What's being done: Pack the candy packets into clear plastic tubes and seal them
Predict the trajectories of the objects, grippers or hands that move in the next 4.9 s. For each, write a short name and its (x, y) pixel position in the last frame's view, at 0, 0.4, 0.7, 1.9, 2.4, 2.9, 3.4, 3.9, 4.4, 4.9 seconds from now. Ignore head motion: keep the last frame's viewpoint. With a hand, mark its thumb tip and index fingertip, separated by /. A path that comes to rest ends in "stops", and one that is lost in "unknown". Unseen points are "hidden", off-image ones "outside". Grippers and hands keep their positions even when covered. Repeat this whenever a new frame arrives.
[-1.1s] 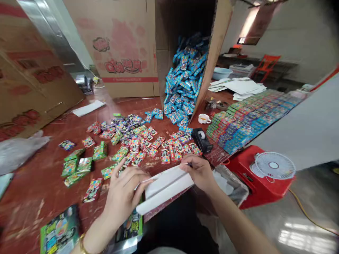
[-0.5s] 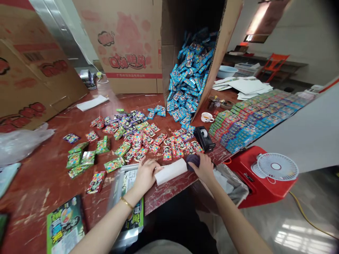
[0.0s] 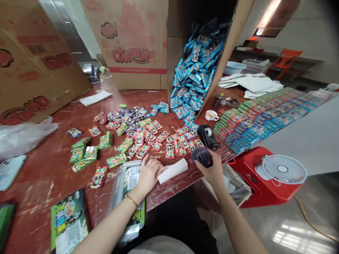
white label sheet: (173, 171) (173, 177) (172, 177) (171, 175) (173, 186) (171, 197) (177, 197) (177, 196) (174, 195) (174, 194)
dark round slotted stand: (202, 157) (181, 181) (180, 179) (186, 186) (181, 210) (175, 186) (174, 182) stops
right hand: (196, 160)/(205, 148) (180, 187)/(182, 173) (181, 185)/(181, 171) (185, 194)/(184, 180) (185, 225)/(177, 205) (174, 192)/(177, 179) (174, 173)/(171, 169) (173, 172)/(174, 173) (174, 172)/(174, 172) (171, 172)/(173, 171)

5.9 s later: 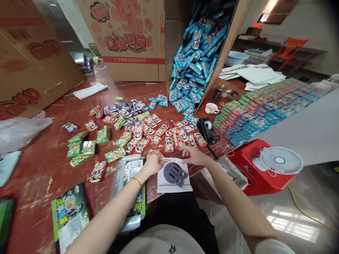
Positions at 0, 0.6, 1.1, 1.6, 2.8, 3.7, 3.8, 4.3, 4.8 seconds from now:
green and black printed package: (71, 216) (71, 216) (71, 216) (71, 216) outside outside outside outside (53, 250)
left hand: (169, 160)/(166, 162) (181, 183)/(185, 172) (179, 184)/(183, 171) (135, 223)/(139, 202) outside (35, 241)/(61, 227) (34, 240)/(59, 231) (38, 236)/(46, 220) outside/(36, 220)
right hand: (181, 165)/(179, 154) (185, 160)/(185, 162) (181, 160)/(176, 153) (174, 182)/(188, 161) (20, 246)/(41, 198) (41, 236)/(40, 202) (43, 236)/(40, 205) (68, 211)/(79, 199) (60, 251)/(49, 203)

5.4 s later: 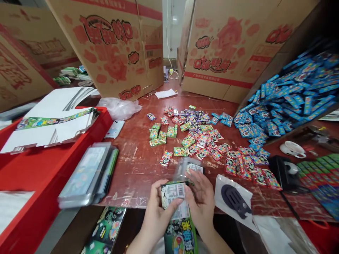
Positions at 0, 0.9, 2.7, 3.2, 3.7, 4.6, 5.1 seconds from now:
green and black printed package: (178, 217) (183, 221) (196, 196) (199, 194) (201, 193) (195, 185) (198, 205)
left hand: (177, 198)/(166, 183) (181, 192)/(179, 188) (191, 181)/(183, 170) unknown
right hand: (189, 189)/(197, 175) (186, 189)/(192, 167) (194, 179)/(192, 181) outside (256, 175)/(252, 170) (193, 169)/(194, 174) (215, 176)/(215, 181)

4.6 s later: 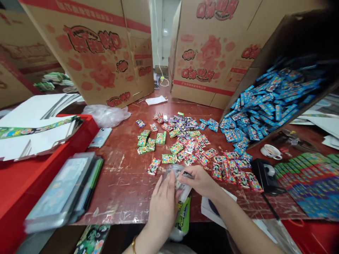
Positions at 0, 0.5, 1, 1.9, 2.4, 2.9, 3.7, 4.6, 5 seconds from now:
green and black printed package: (179, 196) (179, 218) (164, 206) (171, 181) (162, 197) (140, 205) (152, 205) (165, 206) (166, 202)
green candy packet: (169, 159) (169, 159) (169, 159) (169, 159) (169, 159) (166, 159) (181, 165) (184, 172) (185, 172)
left hand: (178, 192)/(176, 175) (174, 204)/(165, 210) (170, 184)/(166, 193) (169, 180)/(166, 171) (155, 200)/(159, 189) (139, 193)/(141, 190) (156, 183)/(159, 180) (167, 184)/(167, 184) (167, 183)/(166, 185)
right hand: (177, 179)/(179, 184) (196, 186)/(196, 190) (177, 180)/(177, 172) (179, 180)/(177, 172) (166, 198)/(166, 198) (163, 162)/(162, 158) (184, 158)/(184, 154) (186, 165)/(184, 164) (188, 164)/(186, 166)

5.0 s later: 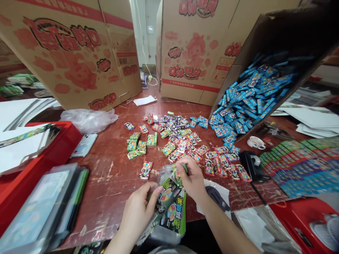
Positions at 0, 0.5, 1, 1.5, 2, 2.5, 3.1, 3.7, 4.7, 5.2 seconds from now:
green and black printed package: (160, 208) (160, 206) (165, 209) (164, 215) (125, 232) (124, 239) (115, 238) (112, 236) (136, 205) (133, 200)
green candy packet: (179, 173) (175, 179) (178, 177) (170, 186) (142, 194) (143, 197) hidden hidden hidden hidden
red candy packet: (146, 170) (146, 170) (146, 170) (146, 170) (146, 170) (146, 170) (146, 172) (152, 184) hidden hidden
left hand: (160, 188)/(159, 189) (160, 186)/(160, 188) (161, 191)/(161, 190) (161, 191)/(163, 198) (128, 206)/(134, 206) (129, 209)/(135, 211) (122, 201)/(129, 202) (122, 198)/(126, 207) (136, 184)/(137, 196) unknown
right hand: (180, 166)/(178, 168) (177, 170)/(175, 174) (177, 166)/(176, 169) (173, 179)/(173, 182) (144, 202)/(145, 191) (145, 211)/(146, 191) (141, 181)/(142, 176) (152, 205)/(149, 167) (160, 171)/(159, 172) (170, 123)/(171, 122)

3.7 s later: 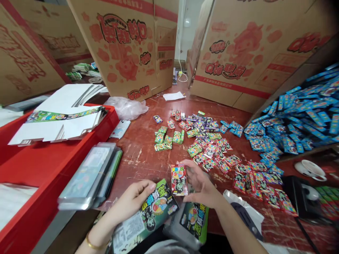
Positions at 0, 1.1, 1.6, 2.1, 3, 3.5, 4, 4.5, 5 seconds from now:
green and black printed package: (146, 217) (166, 196) (162, 190) (159, 185) (174, 196) (181, 188) (187, 180) (194, 210) (193, 219)
purple candy packet: hidden hidden (200, 127) (193, 139) (192, 185) hidden hidden hidden hidden
blue candy packet: hidden hidden hidden hidden hidden (276, 149) (237, 153) (209, 172) (202, 167)
left hand: (155, 185)/(156, 195) (168, 177)/(166, 188) unknown
right hand: (187, 203)/(184, 164) (193, 171)/(190, 171) (200, 123)/(201, 121) (192, 138)/(191, 131) (188, 190)/(191, 184) (273, 141)/(275, 142) (245, 155)/(244, 154) (216, 173)/(212, 166) (213, 171)/(207, 165)

